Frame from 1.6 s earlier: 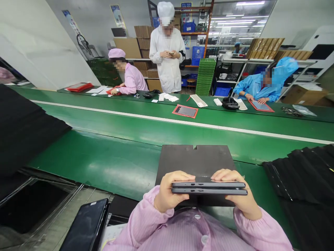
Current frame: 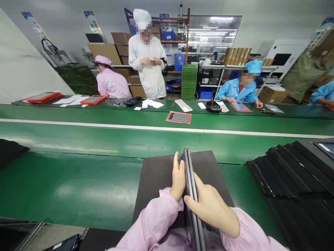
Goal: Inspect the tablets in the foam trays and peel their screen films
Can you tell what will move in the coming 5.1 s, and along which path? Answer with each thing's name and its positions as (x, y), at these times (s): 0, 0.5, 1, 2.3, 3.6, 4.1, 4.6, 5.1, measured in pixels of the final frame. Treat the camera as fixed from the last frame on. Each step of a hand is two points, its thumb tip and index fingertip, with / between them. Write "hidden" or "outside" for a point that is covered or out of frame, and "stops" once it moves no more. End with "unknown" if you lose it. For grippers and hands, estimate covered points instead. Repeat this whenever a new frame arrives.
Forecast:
dark gray tablet: (190, 199) (186, 192) (187, 194) (190, 197) (195, 178) (196, 174) (196, 184) (204, 200)
dark gray tablet: (195, 199) (191, 192) (192, 193) (195, 197) (201, 178) (201, 174) (201, 184) (211, 201)
left hand: (184, 159)/(179, 153) (183, 154)/(183, 149) (184, 155)/(184, 150) (188, 160)/(186, 146) (187, 138)/(194, 136) (187, 140)/(192, 135) (190, 168)/(191, 146) (193, 188)/(192, 155)
right hand: (189, 199)/(187, 174) (186, 154)/(185, 149) (187, 155)/(186, 151) (188, 161)/(187, 147) (195, 139)/(191, 132) (196, 139)/(193, 133) (206, 168)/(204, 152) (212, 180)/(206, 155)

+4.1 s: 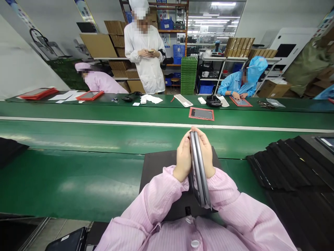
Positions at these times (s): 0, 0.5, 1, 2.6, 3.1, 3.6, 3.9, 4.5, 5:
dark gray tablet: (197, 169) (197, 180) (206, 197) (214, 203) (217, 207) (182, 157) (152, 174) (145, 195) (167, 162)
dark gray tablet: (202, 169) (202, 180) (214, 198) (222, 204) (232, 207) (183, 183) (157, 170) (155, 184) hidden
left hand: (188, 136)/(192, 131) (191, 164)/(192, 142) (196, 186)/(194, 153) (202, 199)/(206, 169) (202, 172)/(207, 164) (171, 171)/(175, 169) (152, 158)/(166, 158) (159, 158)/(167, 147) (151, 167)/(152, 167)
right hand: (196, 135)/(193, 128) (207, 165)/(206, 148) (215, 177)/(208, 152) unknown

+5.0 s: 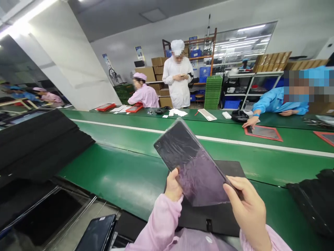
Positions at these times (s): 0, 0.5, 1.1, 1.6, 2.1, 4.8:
dark gray tablet: (192, 165) (212, 198) (199, 205) (215, 198) (235, 188) (234, 198)
dark gray tablet: hidden hidden (218, 185) (181, 184) (174, 179) (210, 183)
left hand: (178, 168)/(178, 168) (199, 201)/(197, 189) (196, 214)/(198, 196) (192, 191)/(191, 186) (163, 188)/(167, 182) (205, 198)/(205, 186)
right hand: (226, 184)/(225, 183) (240, 190)/(256, 204) unknown

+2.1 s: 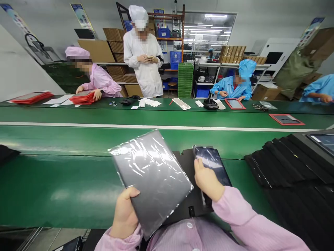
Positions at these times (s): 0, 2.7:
dark gray tablet: (211, 171) (214, 186)
dark gray tablet: (151, 180) (190, 177)
left hand: (139, 194)/(142, 187) (187, 194)/(186, 181)

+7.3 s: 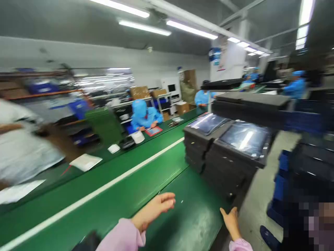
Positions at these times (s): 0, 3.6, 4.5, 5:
left hand: (175, 204)/(175, 199) outside outside outside
right hand: (215, 202)/(223, 197) (129, 228)/(136, 223) unknown

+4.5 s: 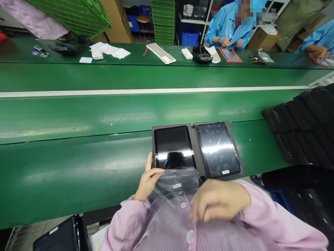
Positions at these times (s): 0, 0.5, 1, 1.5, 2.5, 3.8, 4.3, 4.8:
dark gray tablet: (174, 153) (174, 153) (174, 153) (174, 153) (174, 153) (174, 153) (165, 160) (171, 162)
dark gray tablet: (218, 149) (218, 149) (218, 149) (218, 149) (218, 149) (216, 149) (195, 156) (176, 159)
clear screen film with label: (172, 192) (176, 157) (173, 157) (173, 157) (173, 157) (173, 157) (165, 159) hidden
clear screen film with label: (218, 149) (218, 149) (218, 149) (218, 149) (229, 165) (213, 149) (194, 154) (176, 157)
left hand: (162, 172)/(160, 169) (160, 138)/(152, 130) (158, 137)/(146, 130) (209, 167)/(212, 159) (205, 159)/(202, 152) (200, 175)/(211, 170) (160, 156)/(153, 144) (153, 158)/(149, 146)
right hand: (199, 201)/(193, 209) (192, 162)/(183, 166) (194, 176)/(188, 168) (216, 122)/(214, 123) (248, 161)/(245, 168) (221, 143)/(228, 143) (206, 139)/(202, 143) (181, 145)/(184, 146)

